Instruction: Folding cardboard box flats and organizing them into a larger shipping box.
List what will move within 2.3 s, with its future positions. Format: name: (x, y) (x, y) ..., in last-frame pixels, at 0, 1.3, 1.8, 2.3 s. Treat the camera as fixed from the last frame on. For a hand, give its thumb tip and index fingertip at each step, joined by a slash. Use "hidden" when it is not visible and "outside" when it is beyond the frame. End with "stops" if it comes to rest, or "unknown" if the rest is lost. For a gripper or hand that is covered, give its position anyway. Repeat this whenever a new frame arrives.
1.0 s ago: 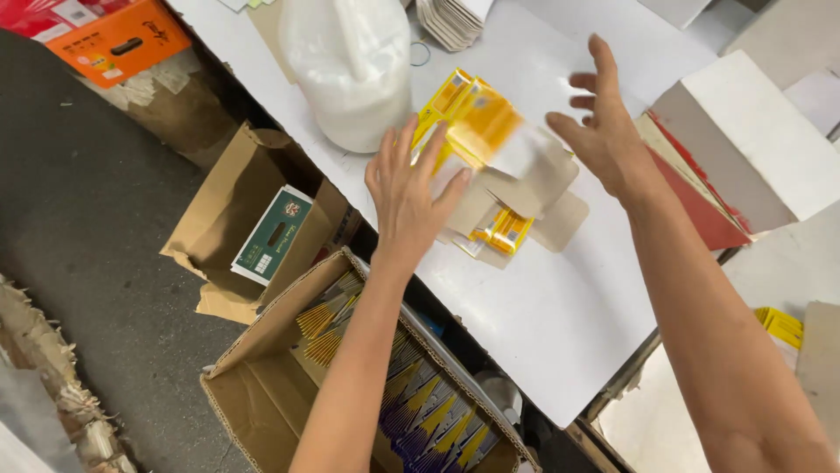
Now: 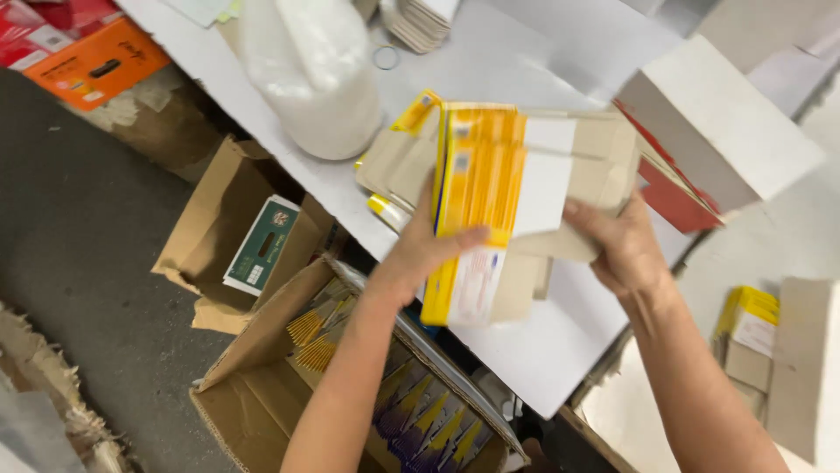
stack of yellow and white box flats: (518, 204) outside outside outside
right hand: (571, 202)/(577, 160) outside/(694, 469) outside outside

